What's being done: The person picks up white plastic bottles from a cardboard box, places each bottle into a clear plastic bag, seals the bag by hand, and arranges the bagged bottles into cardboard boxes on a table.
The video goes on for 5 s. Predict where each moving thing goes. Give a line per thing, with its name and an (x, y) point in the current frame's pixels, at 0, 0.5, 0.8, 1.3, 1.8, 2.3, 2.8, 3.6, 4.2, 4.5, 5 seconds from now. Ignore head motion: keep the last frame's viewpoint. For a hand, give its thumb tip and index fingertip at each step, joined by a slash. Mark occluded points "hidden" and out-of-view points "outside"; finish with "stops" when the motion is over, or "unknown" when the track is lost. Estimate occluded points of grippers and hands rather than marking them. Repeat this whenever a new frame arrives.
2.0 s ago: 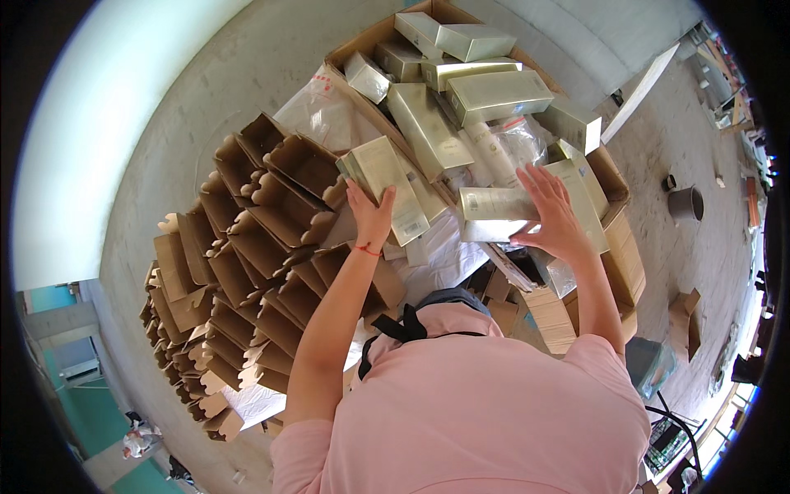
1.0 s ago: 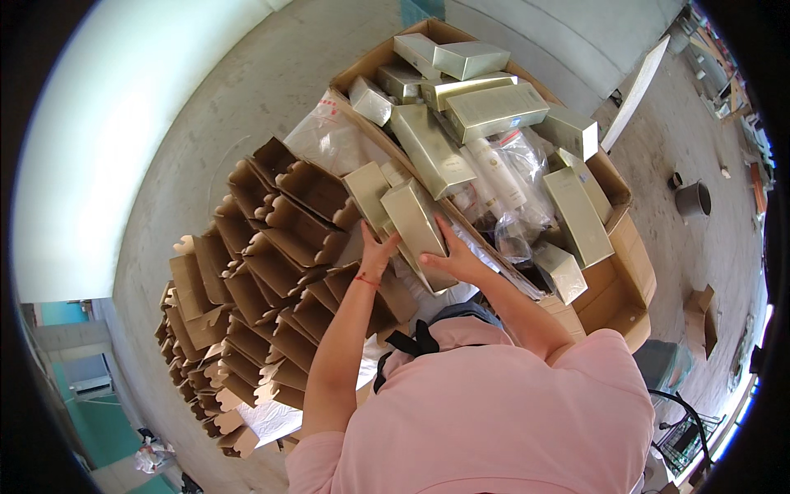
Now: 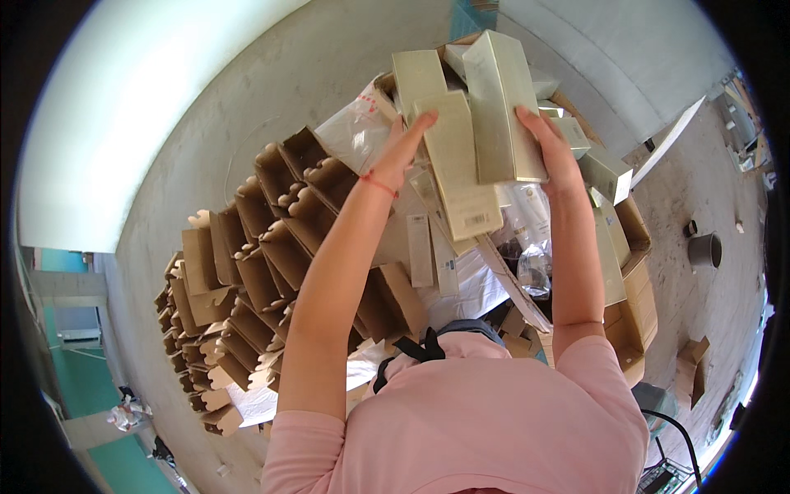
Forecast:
gold product carton: (504, 109) (522, 114) (529, 127) (597, 181) stops
gold product carton: (459, 167) (479, 118) (473, 122) (541, 135) stops
slim gold carton: (420, 80) (414, 121) (414, 118) (415, 148) (406, 163) (374, 161) stops
slim gold carton: (434, 207) (434, 207) (434, 207) (434, 207) (434, 207) (413, 167) (393, 146) stops
white bottle in clear zip bag: (525, 216) (525, 216) (525, 216) (525, 216) (525, 216) (525, 216) (525, 216) (521, 194) (481, 231) (394, 297) (328, 320)
left hand: (429, 117)/(412, 120) (469, 111)/(425, 99) (449, 136)/(415, 114) (432, 186)/(398, 160) (422, 191)/(403, 163) (357, 321)/(350, 303) (346, 320)/(337, 303) (371, 343)/(360, 323) (412, 316)/(389, 264) (386, 325)/(376, 248) (307, 305)/(291, 276)
right hand: (521, 109)/(509, 106) (522, 107)/(541, 88) (549, 139)/(570, 103) (604, 197)/(619, 178) (419, 176)/(425, 143) (402, 192)/(412, 166) (408, 199)/(414, 169) (523, 214)/(537, 196) (494, 273)/(495, 242) (417, 322)/(404, 278) (347, 331)/(330, 277)

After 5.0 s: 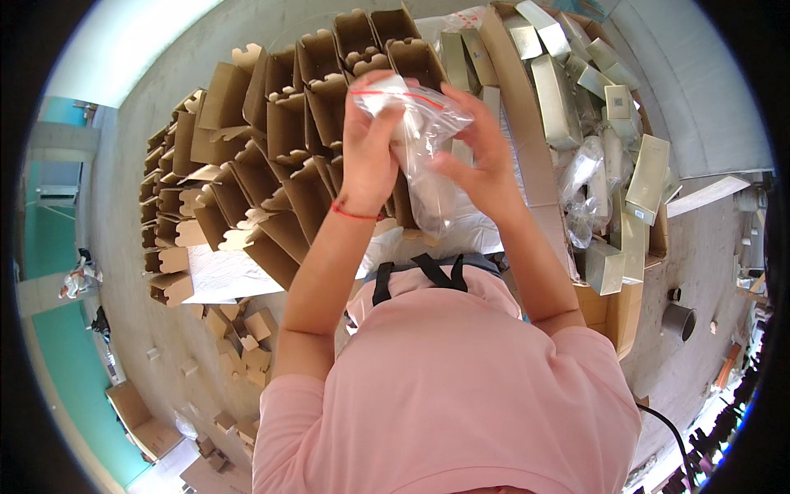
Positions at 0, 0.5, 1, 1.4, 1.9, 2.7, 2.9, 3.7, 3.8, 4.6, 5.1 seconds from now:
white bottle in clear zip bag: (413, 138) (427, 185) (410, 171) (420, 170) (426, 192) stops
white bottle in clear zip bag: (580, 170) (580, 170) (580, 170) (580, 170) (580, 170) (580, 170) (580, 170) (592, 160) (560, 167) (394, 254) (407, 252)
left hand: (401, 108)/(393, 77) (393, 173)/(389, 156) (404, 186)/(396, 162) (415, 190)/(403, 156) (398, 274)/(402, 266) (410, 250)/(406, 249) (415, 252)/(414, 245) (427, 274)/(428, 259) (448, 276)/(448, 255) (402, 273)/(383, 245) (387, 273)/(383, 264)
right hand: (424, 163)/(440, 93) (415, 193)/(442, 157) (410, 195)/(419, 165) (414, 187)/(422, 172) (450, 337)/(464, 317) (476, 277)/(477, 274) (506, 255)/(507, 249) (624, 168)/(644, 164) (607, 222)/(621, 211) (412, 265)/(409, 261) (424, 270)/(432, 267)

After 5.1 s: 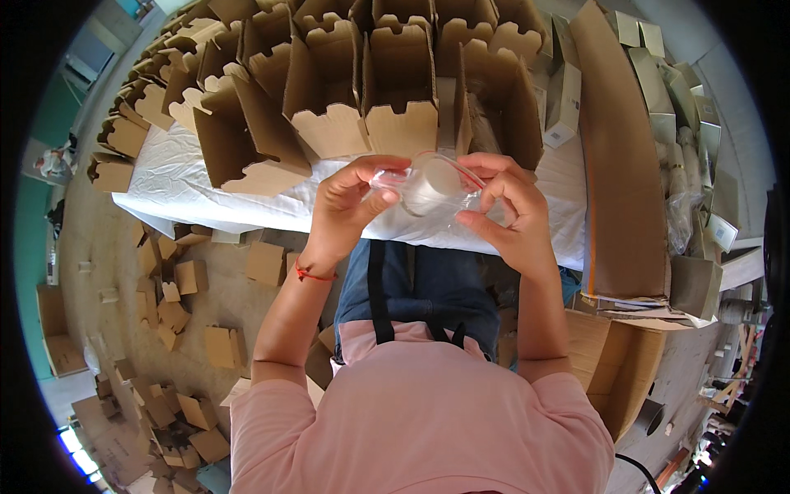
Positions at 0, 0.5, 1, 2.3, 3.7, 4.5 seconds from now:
white bottle in clear zip bag: (428, 191) (423, 226) (425, 238) (426, 223) (433, 205) (421, 210)
left hand: (394, 194)/(393, 176) (401, 191)/(407, 187) (411, 193)/(414, 189) (408, 187)/(410, 178) (412, 178)/(407, 162) (399, 180)/(395, 173)
right hand: (461, 214)/(481, 208) (440, 210)/(438, 200) (455, 206)/(463, 194) (455, 196)/(457, 190) (458, 181)/(480, 176) (464, 191)/(472, 182)

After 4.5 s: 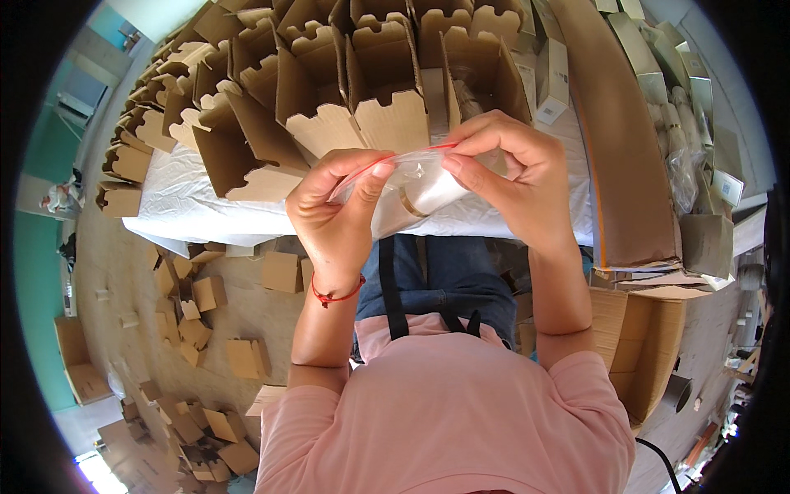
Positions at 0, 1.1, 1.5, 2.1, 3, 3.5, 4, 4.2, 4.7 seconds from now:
white bottle in clear zip bag: (417, 195) (409, 201) (412, 206) (403, 203) (425, 203) (409, 205) (391, 213) (393, 213) (387, 203)
left hand: (387, 166)/(382, 159) (393, 176)/(389, 166) (390, 176)/(386, 169) (385, 177)/(383, 169) (399, 180)/(397, 165) (407, 171)/(405, 159) (392, 167)/(390, 164) (395, 170)/(391, 166) (388, 165)/(384, 154)
right hand: (451, 168)/(457, 158) (455, 180)/(451, 169) (451, 181)/(450, 169) (454, 185)/(455, 160) (454, 165)/(454, 159) (459, 155)/(467, 150) (427, 184)/(419, 163) (428, 175)/(421, 162) (441, 169)/(434, 160)

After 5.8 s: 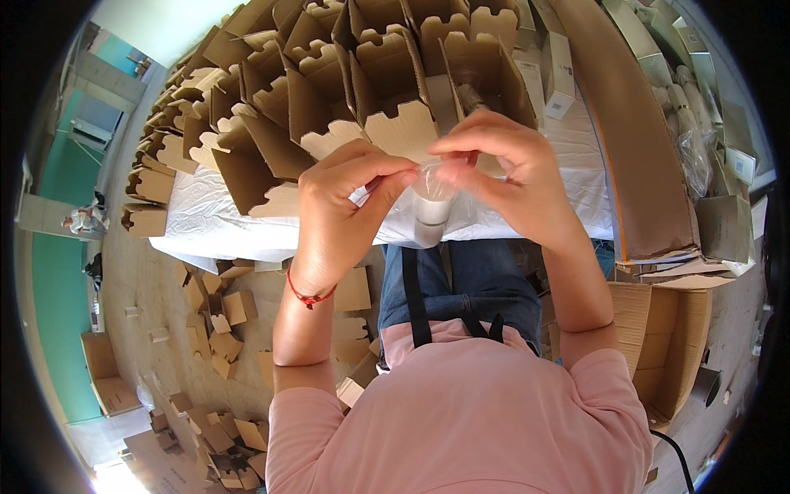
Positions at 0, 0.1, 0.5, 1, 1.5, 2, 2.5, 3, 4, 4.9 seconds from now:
white bottle in clear zip bag: (470, 99) (470, 99) (470, 99) (470, 99) (470, 99) (470, 99) (470, 99) (470, 99) hidden (495, 119)
white bottle in clear zip bag: (431, 207) (423, 210) (435, 224) (427, 257) (374, 229) (358, 73) (418, 113) (413, 113) hidden (419, 111)
small open brown cardboard box: (393, 94) (393, 94) (393, 94) (393, 94) (393, 94) (407, 122) (401, 101) (398, 99) (406, 100) (406, 100)
left hand: (407, 178)/(411, 168) (406, 178)/(411, 170) (413, 199)/(418, 191) (420, 236)/(423, 231) (342, 214)/(345, 206) (301, 99)/(299, 91) (401, 117)/(404, 105) (406, 130)/(416, 102) (411, 130)/(419, 122) (424, 91)/(415, 84)
right hand: (447, 167)/(439, 158) (442, 173)/(434, 166) (443, 187)/(441, 184) (444, 238)/(446, 233) (411, 145)/(400, 116) (421, 151)/(421, 135) (423, 158)/(420, 135) (422, 161)/(419, 135) (432, 125)/(423, 107) (470, 89)/(478, 82)

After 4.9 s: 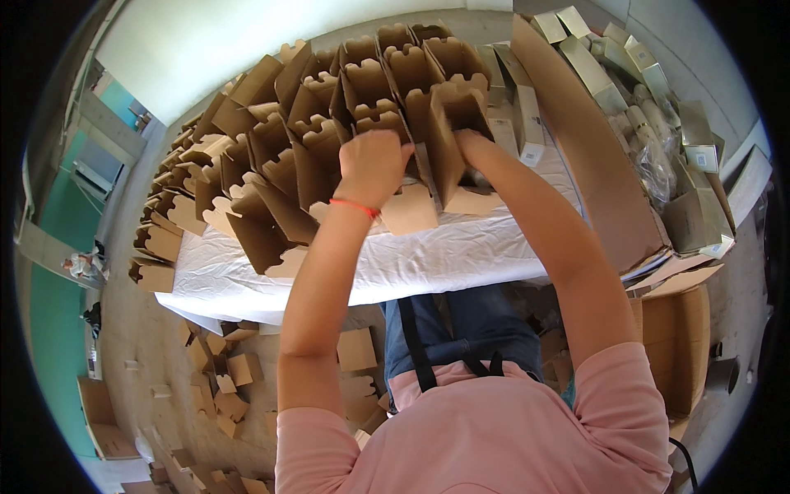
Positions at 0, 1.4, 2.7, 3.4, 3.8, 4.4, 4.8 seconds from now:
white bottle in clear zip bag: (474, 177) (429, 227) (433, 252) (446, 261) (449, 264) (439, 267) (425, 262)
left hand: (410, 161)/(401, 154) (396, 226)/(414, 199) (376, 230)/(385, 229) (415, 241)/(415, 236) (414, 240)/(415, 235) (413, 245)/(412, 239) (400, 242)/(398, 237)
right hand: (450, 151)/(457, 144) (462, 209)/(455, 203) (451, 249)/(452, 239) (459, 234)/(463, 233) (458, 235)/(465, 235) (444, 248)/(442, 239) (446, 246)/(452, 228)

